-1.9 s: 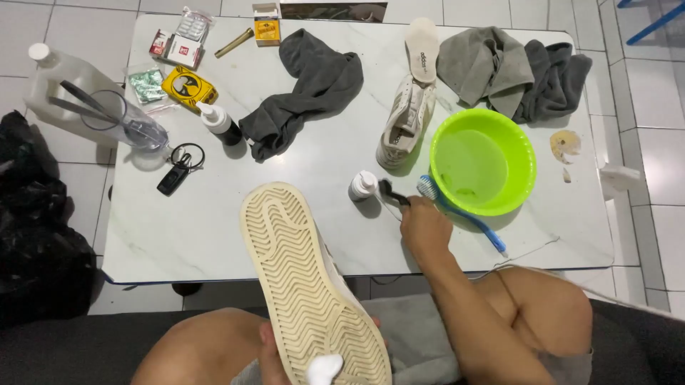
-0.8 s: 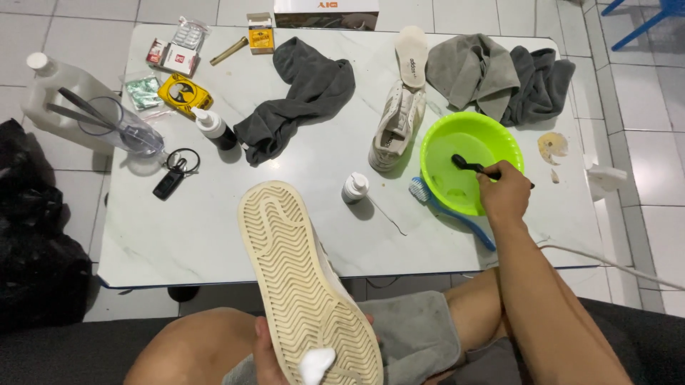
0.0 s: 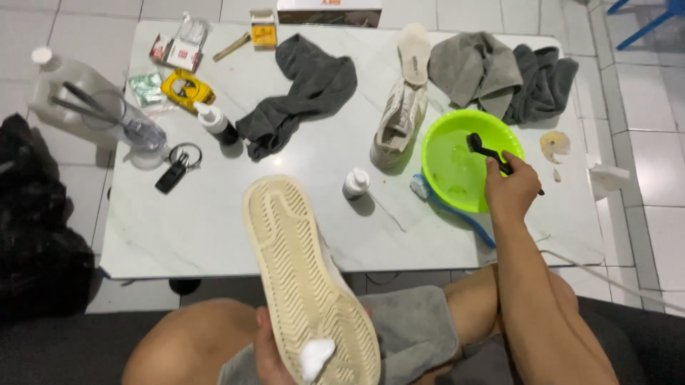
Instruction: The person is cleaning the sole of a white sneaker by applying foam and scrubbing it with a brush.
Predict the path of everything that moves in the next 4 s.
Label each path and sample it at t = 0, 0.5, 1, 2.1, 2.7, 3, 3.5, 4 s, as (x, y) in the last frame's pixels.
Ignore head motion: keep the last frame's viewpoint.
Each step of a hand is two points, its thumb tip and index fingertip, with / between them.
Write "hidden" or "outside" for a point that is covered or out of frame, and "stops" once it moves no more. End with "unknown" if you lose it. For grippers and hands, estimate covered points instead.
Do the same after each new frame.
white sneaker with cream sole: (306, 286) (340, 283) (351, 290) (316, 275) (339, 285) (354, 292) (363, 295) (366, 299)
black scrubbing brush: (503, 164) (437, 302) (437, 314) (428, 378) (426, 368) (433, 349) (448, 347) (452, 365)
left hand: (261, 319)/(289, 286) (302, 294)/(339, 260) (314, 298)/(351, 272) (289, 297)/(320, 257) (317, 297)/(326, 261) (328, 295)/(347, 268) (334, 291)/(361, 275) (334, 292)/(373, 284)
right hand: (492, 162)/(503, 157) (416, 326)/(417, 303) (392, 341)/(404, 315) (395, 367)/(392, 360) (389, 367)/(398, 352) (384, 353)/(400, 334) (390, 354)/(405, 339) (389, 375)/(406, 361)

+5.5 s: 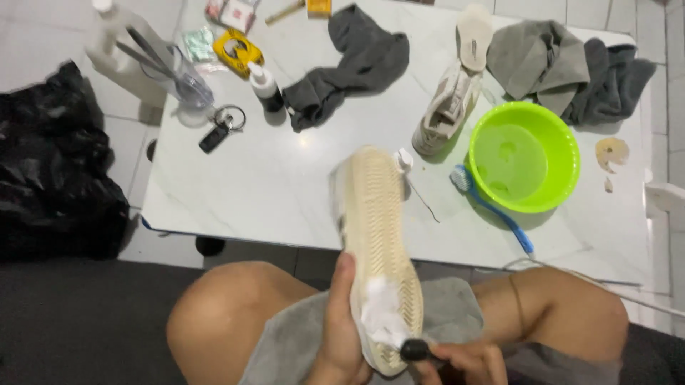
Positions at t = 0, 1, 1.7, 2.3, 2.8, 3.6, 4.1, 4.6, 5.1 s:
white sneaker with cream sole: (377, 260) (337, 247) (343, 240) (342, 240) (354, 248) (337, 245) (339, 243) stops
black scrubbing brush: (471, 369) (454, 333) (453, 350) (452, 336) (475, 315) (459, 333) (461, 325) (472, 329) (463, 337)
left hand: (344, 263)/(384, 247) (346, 305)/(315, 243) (356, 296)/(319, 239) (353, 291)/(321, 237) (348, 300)/(329, 236) (333, 300)/(323, 242) (337, 297)/(326, 241) (354, 299)/(332, 245) (341, 289)/(331, 242)
right hand: (416, 354)/(440, 352) (409, 327)/(423, 320) (408, 350)/(426, 337) (406, 342)/(419, 325) (440, 317)/(455, 299) (403, 334)/(426, 323) (399, 328)/(422, 313) (407, 325)/(434, 314) (404, 333)/(427, 322)

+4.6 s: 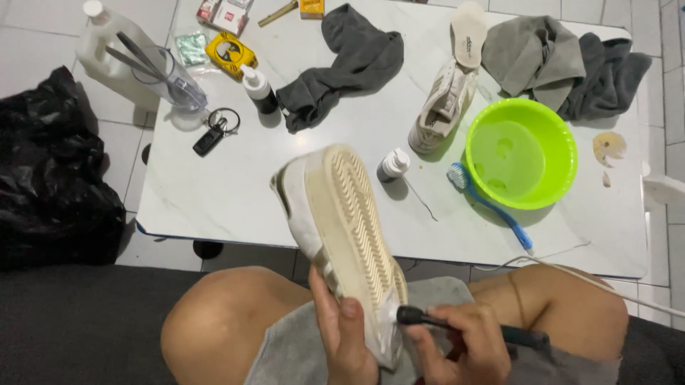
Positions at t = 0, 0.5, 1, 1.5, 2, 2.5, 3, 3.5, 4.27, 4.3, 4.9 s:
white sneaker with cream sole: (345, 246) (341, 244) (339, 243) (346, 248) (359, 253) (369, 258) (364, 259) (360, 256) (391, 274) stops
black scrubbing brush: (471, 327) (462, 335) (460, 334) (468, 327) (471, 325) (469, 340) (462, 344) (453, 356) (472, 329) (473, 308) (465, 345)
left hand: (352, 299)/(329, 247) (338, 290)/(328, 243) (335, 293)/(323, 246) (336, 290)/(331, 244) (354, 284)/(341, 240) (365, 288)/(354, 243) (358, 287)/(346, 244) (350, 277)/(345, 243) (370, 280)/(377, 256) stops
right hand: (407, 325)/(433, 313) (403, 333)/(426, 321) (401, 332)/(426, 321) (408, 327)/(429, 317) (409, 326)/(432, 312) (406, 344)/(433, 328) (405, 348)/(428, 331) (401, 360)/(421, 343) (408, 303)/(430, 293) (407, 304)/(429, 295) (403, 355)/(427, 335)

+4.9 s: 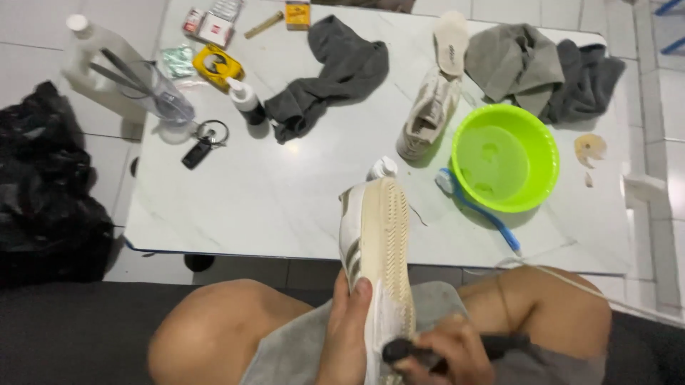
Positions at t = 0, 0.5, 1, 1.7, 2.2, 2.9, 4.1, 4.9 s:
white sneaker with cream sole: (378, 278) (377, 276) (375, 276) (371, 278) (381, 279) (372, 274) (324, 261) (334, 257)
black scrubbing brush: (456, 348) (451, 337) (451, 358) (454, 376) (462, 331) (455, 360) (444, 336) (451, 336)
left hand: (362, 285)/(365, 261) (356, 277)/(366, 254) (350, 283)/(363, 258) (347, 286)/(358, 261) (363, 286)/(369, 257) (344, 289)/(356, 260) (334, 313)/(305, 264) (336, 298)/(317, 253)
right hand: (396, 360)/(419, 339) (390, 349)/(414, 333) (392, 369)/(414, 350) (409, 376)/(416, 362) (402, 330)/(425, 320) (396, 362)/(418, 349) (393, 336)/(412, 328) (396, 331)/(416, 321)

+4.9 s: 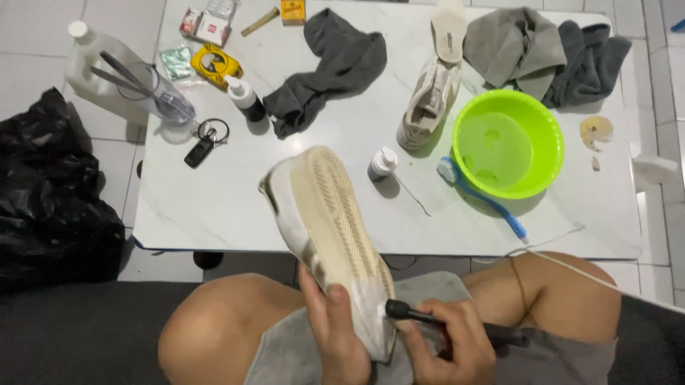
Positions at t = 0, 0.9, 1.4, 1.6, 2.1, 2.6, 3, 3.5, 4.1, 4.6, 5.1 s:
white sneaker with cream sole: (333, 249) (329, 251) (326, 251) (323, 252) (310, 251) (317, 253) (317, 253) (320, 253) (329, 256) (362, 271) (367, 275)
black scrubbing brush: (455, 325) (457, 347) (454, 352) (453, 361) (451, 341) (458, 332) (455, 338) (458, 339) (450, 327) (457, 362) (458, 342)
left hand: (336, 290)/(317, 246) (325, 291)/(311, 249) (318, 291)/(307, 249) (318, 292)/(305, 249) (298, 297)/(297, 248) (302, 298)/(302, 252) (303, 298)/(306, 250) (306, 297)/(308, 245) (309, 296)/(315, 247) (331, 285)/(354, 250) (335, 289)/(358, 257)
right hand: (399, 322)/(419, 311) (402, 353)/(420, 333) (399, 360)/(419, 341) (400, 370)/(416, 350) (399, 344)/(415, 332) (400, 333)/(419, 320) (399, 341)/(418, 323) (402, 342)/(420, 327) (391, 328)/(410, 316) (400, 357)/(416, 349) (393, 345)/(393, 346)

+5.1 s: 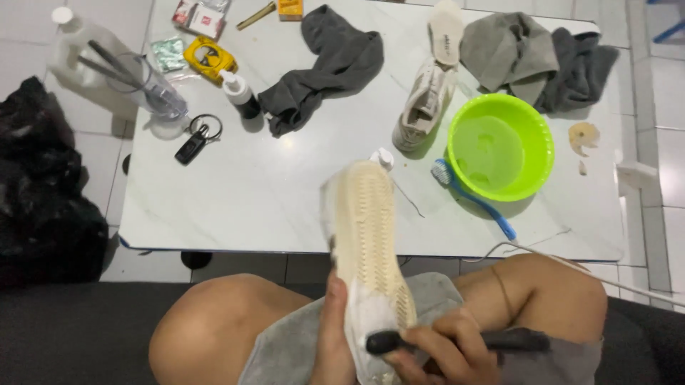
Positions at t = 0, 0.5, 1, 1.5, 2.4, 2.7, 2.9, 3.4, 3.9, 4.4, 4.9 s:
white sneaker with cream sole: (368, 273) (382, 280) (382, 276) (372, 271) (342, 261) (329, 256) (327, 259) (316, 259) (307, 260) hidden hidden
black scrubbing brush: (458, 341) (460, 335) (470, 329) (451, 345) (450, 345) (448, 353) (444, 364) (439, 362) (435, 351) (433, 336) (438, 338)
left hand: (336, 286)/(358, 254) (358, 303)/(369, 260) (359, 302)/(366, 259) (337, 289)/(364, 261) (328, 307)/(323, 258) (338, 327)/(314, 261) (329, 314)/(307, 253) (328, 320)/(300, 262) (334, 335)/(289, 267) unknown
right hand: (392, 343)/(393, 344) (397, 347)/(419, 327) (409, 331)/(430, 314) (380, 365)/(406, 339) (400, 341)/(419, 329) (405, 361)/(427, 344) (406, 368)/(416, 351) (400, 359)/(421, 342) (399, 360)/(418, 343) (397, 352)/(416, 338) (393, 346)/(413, 334)

